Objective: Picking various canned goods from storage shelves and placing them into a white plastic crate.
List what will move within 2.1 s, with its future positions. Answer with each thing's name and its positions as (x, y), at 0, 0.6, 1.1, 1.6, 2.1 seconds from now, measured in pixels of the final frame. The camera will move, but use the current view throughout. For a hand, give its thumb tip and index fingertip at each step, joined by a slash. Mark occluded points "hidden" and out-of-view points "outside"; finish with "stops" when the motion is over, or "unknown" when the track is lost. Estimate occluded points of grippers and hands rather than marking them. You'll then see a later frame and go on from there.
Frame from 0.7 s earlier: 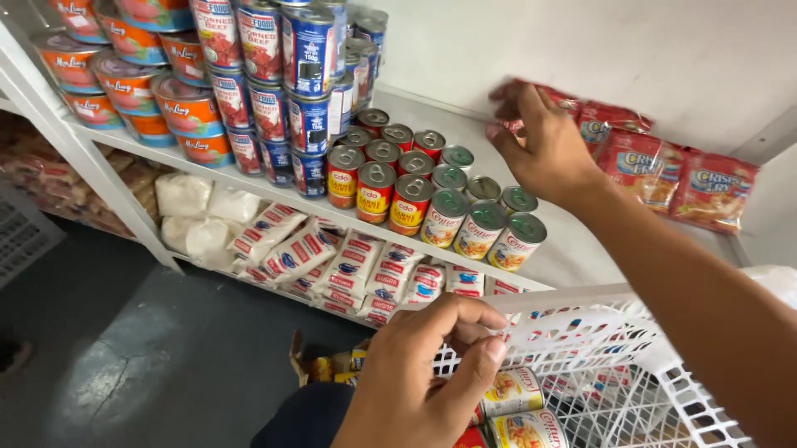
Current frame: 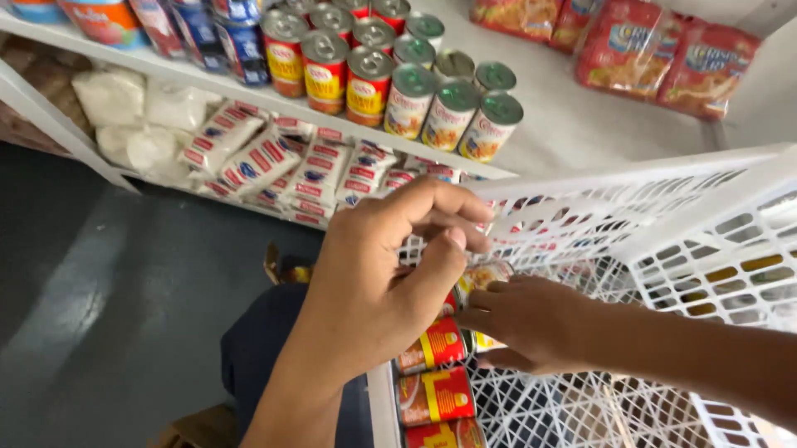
red and yellow can: (431, 346) (448, 352) (460, 358) (575, 264) (620, 177)
white plastic crate: (598, 317) (646, 323) (673, 317) (795, 329) (757, 309)
left hand: (460, 233)/(481, 218) (496, 245)/(518, 235) (507, 272)/(519, 269) (597, 347)/(548, 211) (526, 259)/(508, 195)
right hand: (483, 371)/(455, 323) (449, 390)/(414, 315) (483, 386)/(444, 337) (629, 179)/(534, 207) (732, 141)/(636, 91)

